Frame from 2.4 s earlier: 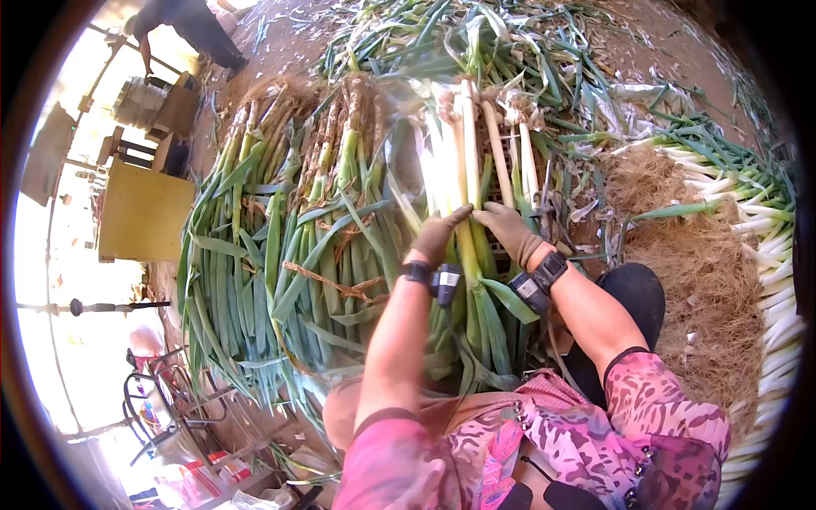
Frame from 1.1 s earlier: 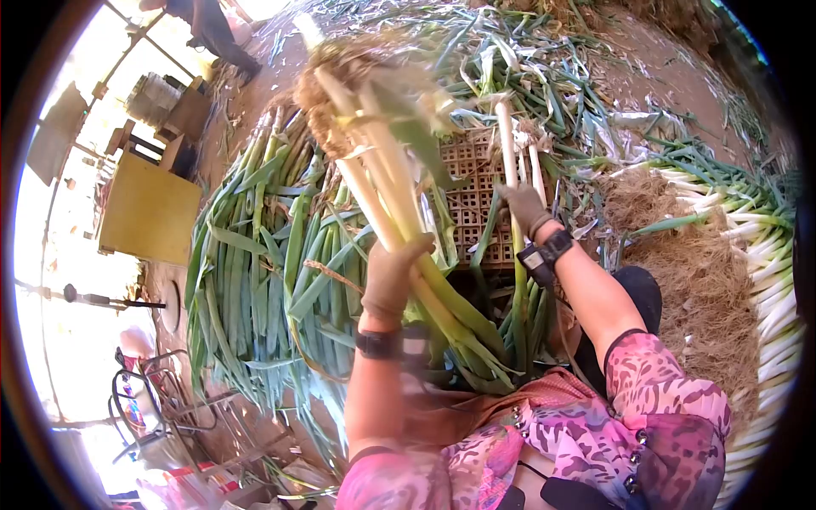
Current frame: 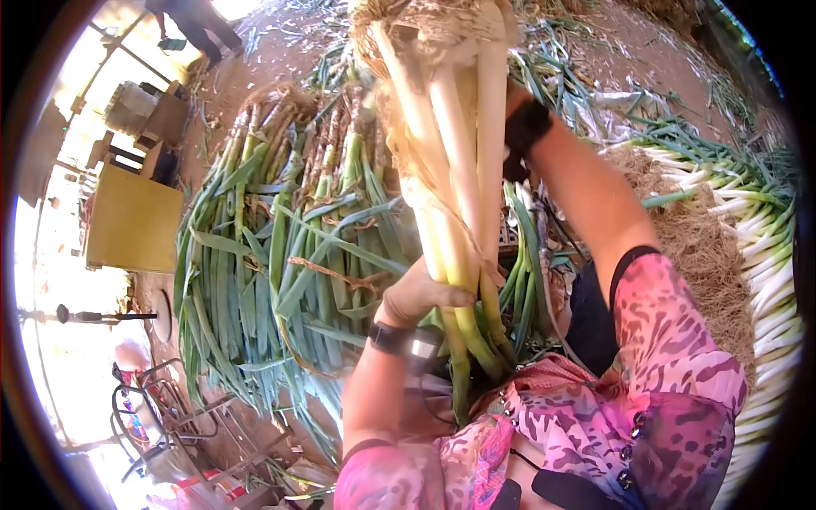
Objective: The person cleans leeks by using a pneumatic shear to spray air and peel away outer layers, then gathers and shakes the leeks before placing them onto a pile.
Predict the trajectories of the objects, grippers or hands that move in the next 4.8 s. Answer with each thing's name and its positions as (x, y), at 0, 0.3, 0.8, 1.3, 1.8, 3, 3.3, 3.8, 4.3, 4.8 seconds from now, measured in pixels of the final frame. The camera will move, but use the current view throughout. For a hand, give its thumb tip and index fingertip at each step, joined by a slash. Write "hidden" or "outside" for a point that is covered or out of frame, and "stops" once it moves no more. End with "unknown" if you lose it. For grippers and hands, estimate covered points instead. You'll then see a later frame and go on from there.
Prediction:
bunch of peeled leeks: (456, 261) (449, 257) (418, 239) (431, 233) (443, 246) (404, 265) (415, 262) (427, 246) (425, 258) (252, 141)
handful of loose leek peels: hidden (505, 100) (607, 38) (470, 36) hidden hidden hidden hidden hidden hidden
left hand: (470, 301)/(490, 266) (452, 289)/(468, 258) (441, 241)/(433, 225) (451, 230)/(434, 217) (465, 259)/(463, 234) (414, 290)/(434, 252) (420, 291)/(444, 253) (434, 277)/(455, 240) (438, 292)/(455, 249) (230, 95)/(270, 66)
right hand: (407, 95)/(405, 44) (460, 5)/outside (591, 99)/(589, 78) outside (363, 39)/(359, 28) outside outside (416, 11)/outside outside (495, 133)/(447, 64)

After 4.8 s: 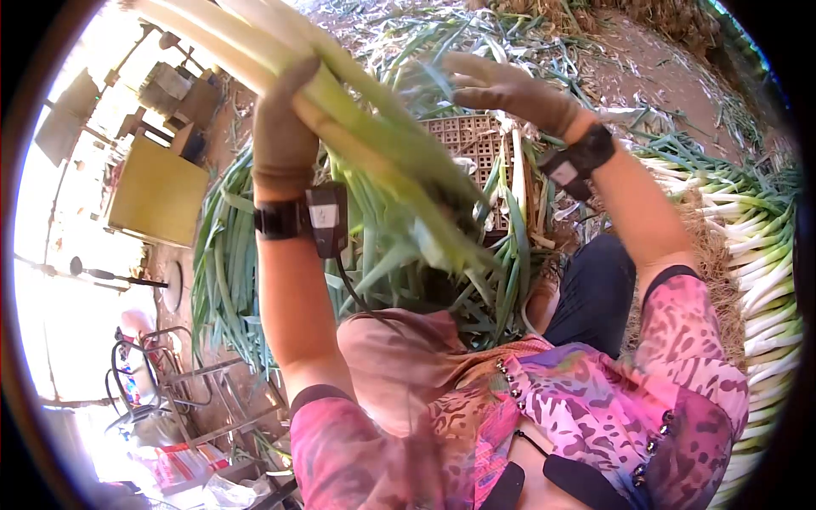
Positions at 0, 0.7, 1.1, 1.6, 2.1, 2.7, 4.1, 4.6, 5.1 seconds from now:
bunch of peeled leeks: (312, 89) outside (324, 19) (238, 144) (210, 136) (646, 260) hidden hidden hidden
pair of peeled leeks: (515, 198) (515, 198) (515, 198) (515, 198) (515, 198) hidden hidden (508, 216) (514, 218)
right hand: (454, 99)/(433, 62) (530, 266)/(521, 191) (598, 245)/(587, 234) (575, 208)/(575, 206) (613, 209)/(589, 173) (667, 220)/(665, 215) unknown

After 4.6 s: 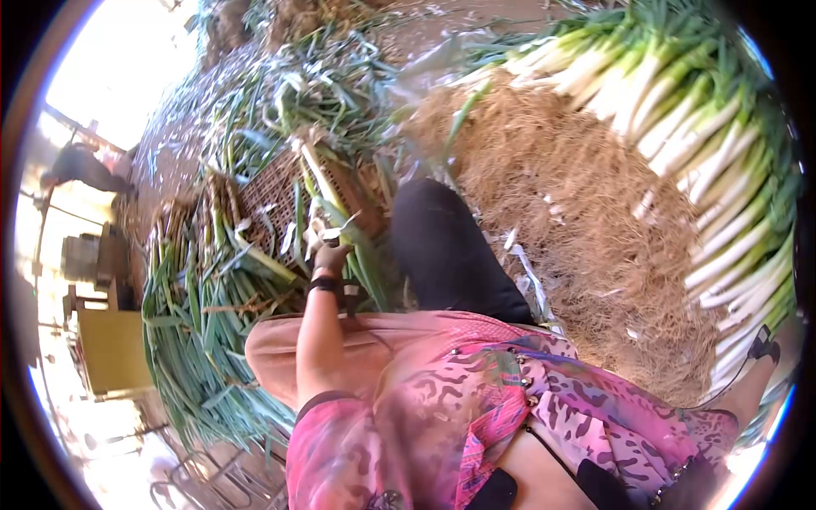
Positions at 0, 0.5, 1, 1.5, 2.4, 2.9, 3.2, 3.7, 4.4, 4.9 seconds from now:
pair of peeled leeks: (337, 217) (334, 216) (322, 214) (299, 206) (306, 227) (305, 219) (309, 222) (307, 228) (242, 193) outside
left hand: (348, 243)/(344, 245) (349, 237)/(338, 237) (310, 252)/(309, 243) (308, 206)/(315, 217) (310, 238)/(316, 244) (312, 227)/(318, 230) (313, 227)/(308, 233) (310, 236)/(314, 240) (231, 184)/(246, 189) (251, 107)/(225, 87)

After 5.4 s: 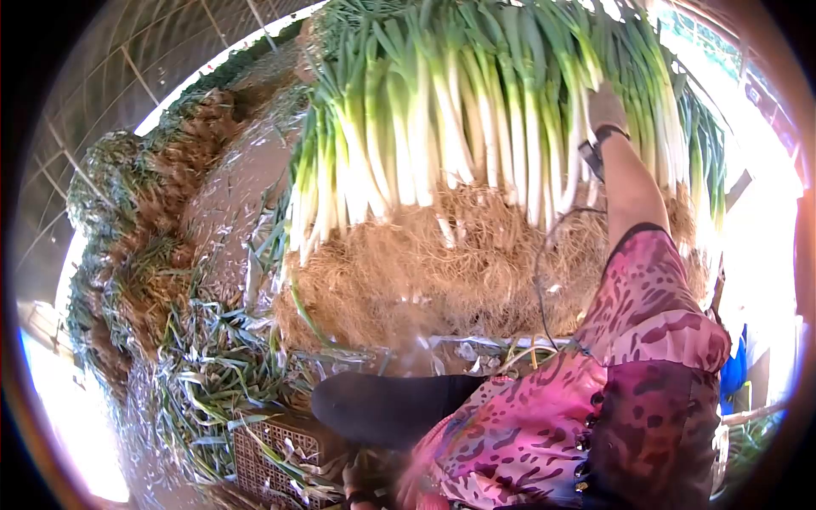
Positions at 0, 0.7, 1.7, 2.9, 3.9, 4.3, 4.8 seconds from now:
pair of peeled leeks: (589, 108) (559, 127) hidden hidden hidden hidden hidden
pneumatic shear with hose: hidden hidden (300, 453) (314, 450) (314, 450) (314, 450) (325, 458)
thick leek: hidden hidden hidden outside outside (296, 498) (318, 489)
left hand: (367, 462)/(366, 449) (407, 453)/(408, 448) outside/(304, 508) outside outside outside (322, 505)/(320, 509)
right hand: (589, 87)/(603, 87) (540, 92)/(555, 75) (304, 480)/(307, 474) outside (286, 486)/(276, 469) (326, 480)/(294, 456) (317, 486)/(309, 463)

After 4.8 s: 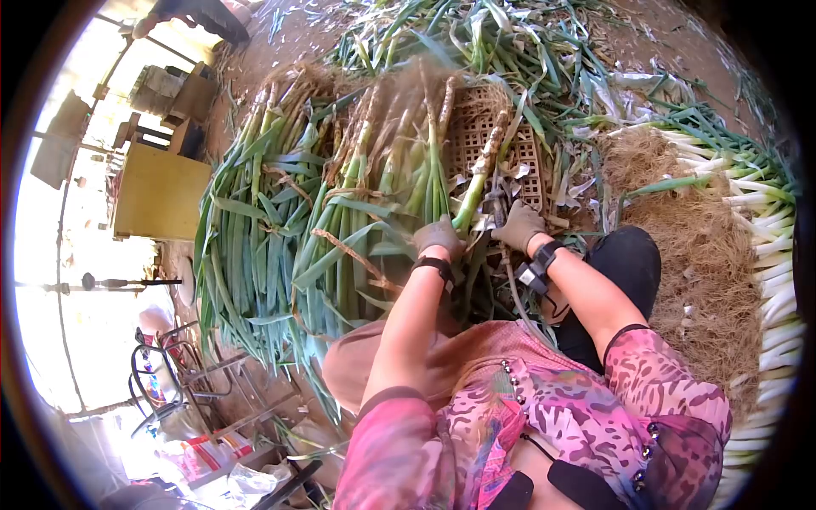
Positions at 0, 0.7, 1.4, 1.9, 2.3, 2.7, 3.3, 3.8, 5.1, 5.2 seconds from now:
pneumatic shear with hose: (501, 210) (574, 202) (516, 242) (490, 156) (521, 253) (492, 177) (510, 167) (516, 185) (501, 205) (494, 180)
thick leek: (465, 214) (474, 86) (481, 205) (470, 188) (478, 196) (474, 183) (498, 146) (498, 166) stops
thin leek: (436, 178) (436, 178) (436, 178) (436, 178) (436, 178) (436, 178) (436, 178) (452, 177) (475, 207) (475, 206)
left hand: (463, 239)/(447, 232) (491, 87)/(510, 53) (489, 211)/(495, 213) (486, 225)/(484, 207) (467, 198)/(484, 209) (473, 200)/(495, 205) (498, 200)/(501, 194) (471, 206)/(456, 202) (491, 228)/(487, 225) (493, 230)/(488, 226)
right hand: (494, 231)/(519, 213) (579, 227)/(568, 222) (532, 279)/(545, 263) (479, 172)/(491, 168) (526, 290)/(530, 279) (493, 208)/(506, 202) (506, 187)/(525, 171) (507, 203)/(516, 187) (495, 228)/(510, 216) (488, 206)/(502, 197)

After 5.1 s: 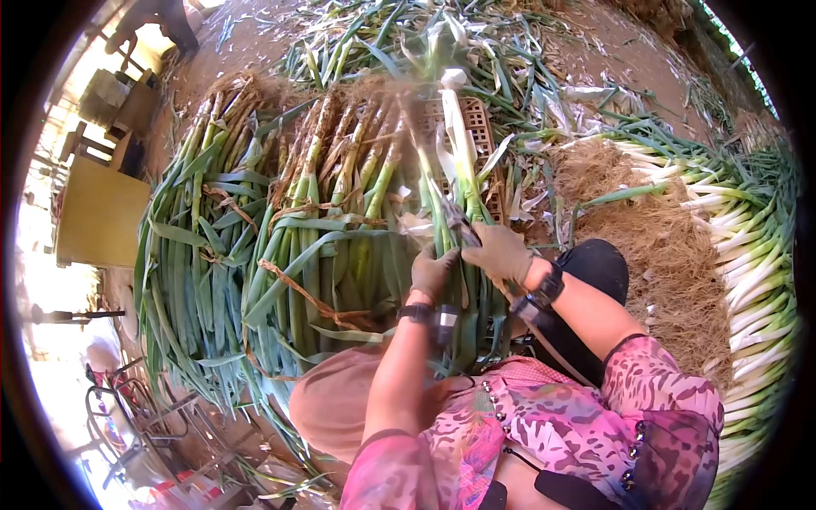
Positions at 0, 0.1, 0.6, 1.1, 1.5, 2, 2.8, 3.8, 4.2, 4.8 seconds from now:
pneumatic shear with hose: (459, 224) (451, 198) (449, 161) (457, 226) (461, 237) (468, 222) (457, 250) (449, 151) (436, 196) (465, 253)
thin leek: (440, 229) (441, 228) (440, 226) (452, 203) stops
long leek: (377, 198) (377, 198) (377, 198) (377, 198) (390, 204) (401, 186) (419, 202) (444, 222) (430, 215) (437, 221)
left hand: (455, 250)/(448, 246) (457, 251)/(449, 247) (469, 266)/(462, 263) (387, 225)/(373, 221) (388, 234)/(372, 227) (403, 203)/(384, 202) (418, 219)/(414, 227) (452, 271)/(453, 271) (444, 297)/(427, 288) (337, 232)/(307, 220)
right hand: (464, 251)/(477, 237) (456, 228)/(468, 218) (455, 188)/(470, 180) (465, 253)/(477, 239) (470, 266)/(482, 250) (471, 246)/(473, 250) (466, 277)/(476, 264) (451, 175)/(465, 171) (450, 221)/(463, 211) (478, 284)/(488, 267)

